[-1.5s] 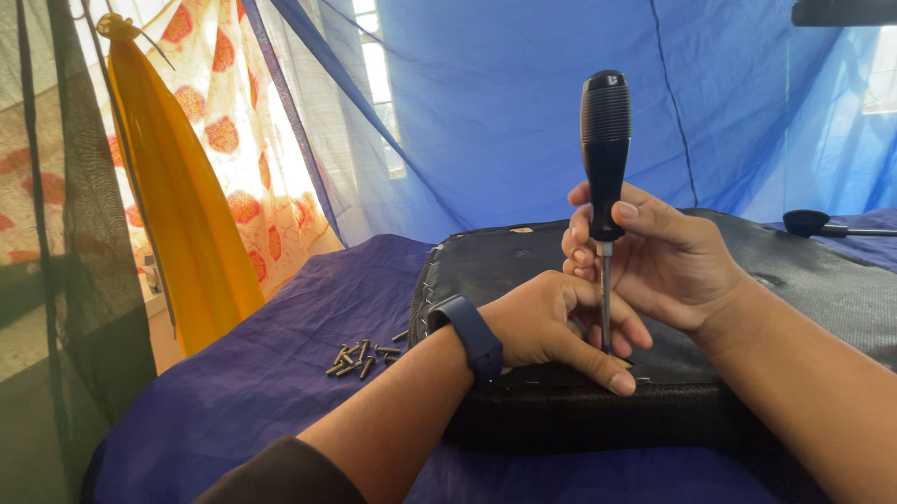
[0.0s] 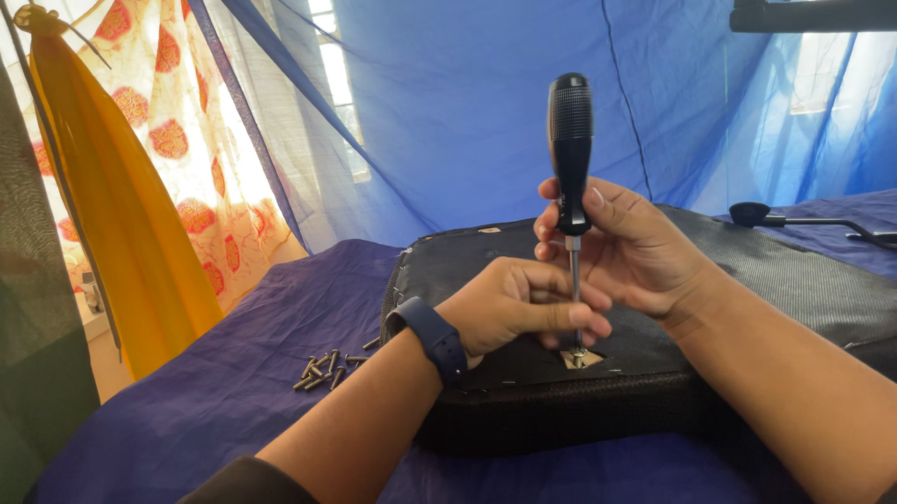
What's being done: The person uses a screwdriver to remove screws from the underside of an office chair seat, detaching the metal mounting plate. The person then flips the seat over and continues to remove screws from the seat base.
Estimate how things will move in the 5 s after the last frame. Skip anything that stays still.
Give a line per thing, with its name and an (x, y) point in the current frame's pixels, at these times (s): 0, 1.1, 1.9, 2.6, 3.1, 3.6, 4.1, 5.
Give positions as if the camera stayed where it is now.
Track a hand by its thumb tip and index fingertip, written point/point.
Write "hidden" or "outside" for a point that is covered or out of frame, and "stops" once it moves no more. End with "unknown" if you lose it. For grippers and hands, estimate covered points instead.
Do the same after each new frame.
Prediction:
black-handled screwdriver: (572, 213) (566, 211) (561, 214) (569, 210) (566, 214) (564, 211) (564, 208) (589, 200)
left hand: (587, 316)/(597, 316) (570, 293)/(586, 296) (582, 303)/(585, 304) (584, 311)/(610, 306) (583, 312)/(594, 308) (576, 300)/(585, 302) (575, 301)/(590, 307) (578, 366)/(583, 346)
right hand: (591, 189)/(548, 195) (583, 185)/(536, 198) (584, 187)/(522, 193) (587, 184)/(537, 188) (582, 188)/(529, 166) (579, 193)/(523, 186) (601, 179)/(528, 197) (602, 169)/(565, 175)

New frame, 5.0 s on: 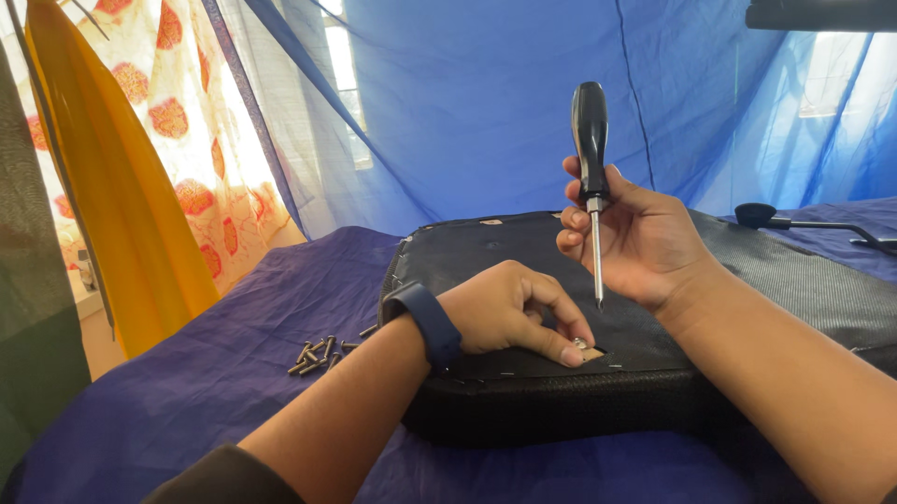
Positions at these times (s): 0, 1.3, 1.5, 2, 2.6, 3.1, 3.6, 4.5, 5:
black-handled screwdriver: (594, 193) (575, 208) (572, 212) (570, 215) (572, 217) (575, 221) (574, 222) (568, 226) (564, 233)
left hand: (580, 361)/(584, 341) (570, 355)/(594, 337) (570, 359)/(591, 341) (578, 359)/(578, 343) (574, 360)/(595, 326) (576, 353)/(600, 322) (582, 368)/(587, 352) (567, 360)/(587, 344) (585, 363)/(580, 333)
right hand: (608, 162)/(570, 167) (580, 176)/(547, 189) (576, 177)/(543, 191) (571, 182)/(537, 196) (570, 186)/(540, 201) (576, 190)/(549, 206) (575, 190)/(546, 205) (565, 193)/(536, 210) (560, 200)/(535, 219)

